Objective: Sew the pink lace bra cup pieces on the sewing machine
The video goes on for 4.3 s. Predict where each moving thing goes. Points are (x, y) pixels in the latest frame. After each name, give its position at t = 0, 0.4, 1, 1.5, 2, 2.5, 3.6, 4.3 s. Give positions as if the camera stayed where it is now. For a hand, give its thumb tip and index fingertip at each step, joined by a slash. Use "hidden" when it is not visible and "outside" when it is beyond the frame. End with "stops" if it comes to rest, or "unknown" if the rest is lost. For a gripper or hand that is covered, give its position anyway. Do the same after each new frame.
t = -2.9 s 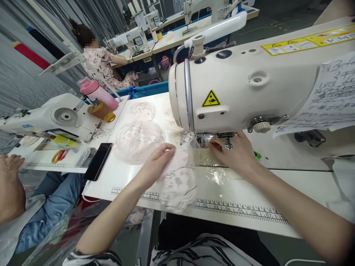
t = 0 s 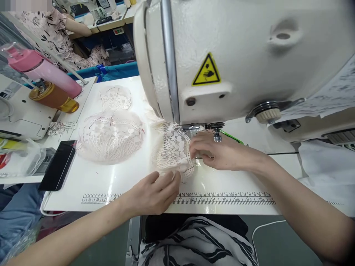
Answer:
pink lace bra cup piece: (174, 151) (176, 146) (174, 142) (176, 141) (176, 140) (173, 141) stops
left hand: (175, 187)/(178, 183) (182, 166)/(178, 156) (174, 153)/(182, 156) (178, 156)/(188, 150) (178, 154)/(189, 147) (173, 153)/(183, 146) (172, 149)/(181, 134) (177, 151)/(185, 136)
right hand: (207, 153)/(195, 159) (196, 152)/(195, 156) (192, 152)/(188, 154) (193, 147)/(187, 148) (194, 144)/(190, 146) (187, 150)/(185, 151) (187, 144)/(182, 147) (194, 139)/(187, 141)

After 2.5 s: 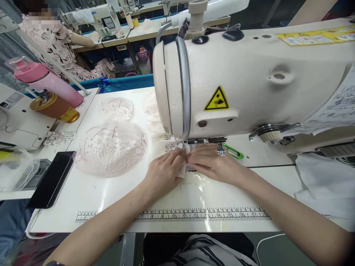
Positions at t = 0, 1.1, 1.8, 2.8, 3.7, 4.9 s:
pink lace bra cup piece: (175, 153) (173, 151) (174, 150) (172, 148) (169, 146) (173, 146)
left hand: (176, 166)/(185, 158) (175, 161)/(183, 146) (180, 163)/(187, 148) (171, 159)/(184, 151) (177, 161)/(183, 149) (185, 159)/(186, 150)
right hand: (190, 163)/(188, 163) (190, 156)/(185, 159) (197, 151)/(190, 153) (193, 154)/(184, 156) (189, 157)/(185, 160) (198, 150)/(192, 150)

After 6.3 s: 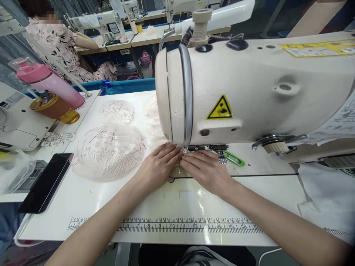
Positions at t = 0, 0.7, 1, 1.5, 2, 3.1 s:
left hand: (173, 163)/(183, 154) (177, 163)/(184, 152) (179, 163)/(183, 151) stops
right hand: (191, 161)/(182, 163) (193, 159)/(185, 160) (196, 156)/(189, 160) unknown

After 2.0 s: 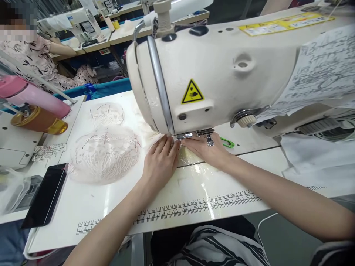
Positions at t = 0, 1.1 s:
right hand: (188, 140)/(183, 143) (181, 151)/(179, 141)

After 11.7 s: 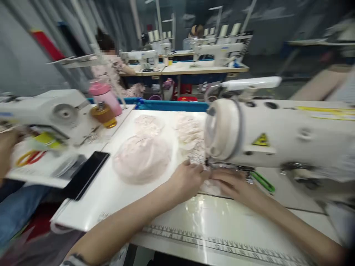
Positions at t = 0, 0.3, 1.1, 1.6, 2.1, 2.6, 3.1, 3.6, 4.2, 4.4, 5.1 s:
pink lace bra cup piece: (206, 177) (204, 179) (199, 178) (198, 175) (199, 175) (203, 174) (200, 172) (197, 172) (196, 169) (196, 167) (195, 164)
left hand: (195, 180)/(201, 179) (190, 175)/(204, 179) (196, 182)/(207, 172) (191, 180)/(205, 171) (193, 183)/(206, 169) (199, 183)/(207, 170) (195, 183)/(208, 175) (191, 177)/(204, 171) (199, 181)/(203, 169) (200, 181)/(202, 167) (202, 183)/(206, 170)
right hand: (214, 179)/(209, 177) (212, 183)/(206, 176) (214, 182)/(206, 183) (212, 183)/(204, 184) (214, 181)/(206, 180) (220, 177)/(212, 176) (216, 179)/(206, 177) (213, 179)/(204, 179) (216, 179)/(208, 178) (217, 178)/(209, 178) (220, 177)/(210, 172)

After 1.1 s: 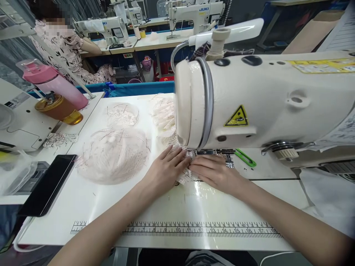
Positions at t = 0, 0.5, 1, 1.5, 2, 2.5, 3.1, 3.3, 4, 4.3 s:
pink lace bra cup piece: (182, 166) (181, 163) (182, 162) (186, 160) (182, 159) (179, 160) (178, 156) (178, 155) (177, 151) (176, 150)
left hand: (179, 170)/(190, 157) (174, 168)/(189, 157) (177, 171)/(189, 155) (182, 170)/(190, 155) (178, 172)/(192, 161) (173, 166)/(187, 157) (181, 169)/(186, 155) (183, 169)/(185, 153) (185, 170)/(189, 156) (185, 167)/(189, 153)
right hand: (197, 168)/(189, 170) (195, 170)/(187, 171) (197, 167)/(189, 167) (203, 162)/(195, 161) (199, 164)/(189, 164) (196, 165)/(187, 166) (199, 164)/(191, 164) (200, 163)/(192, 164) (203, 161)/(193, 158) (203, 160)/(191, 154)

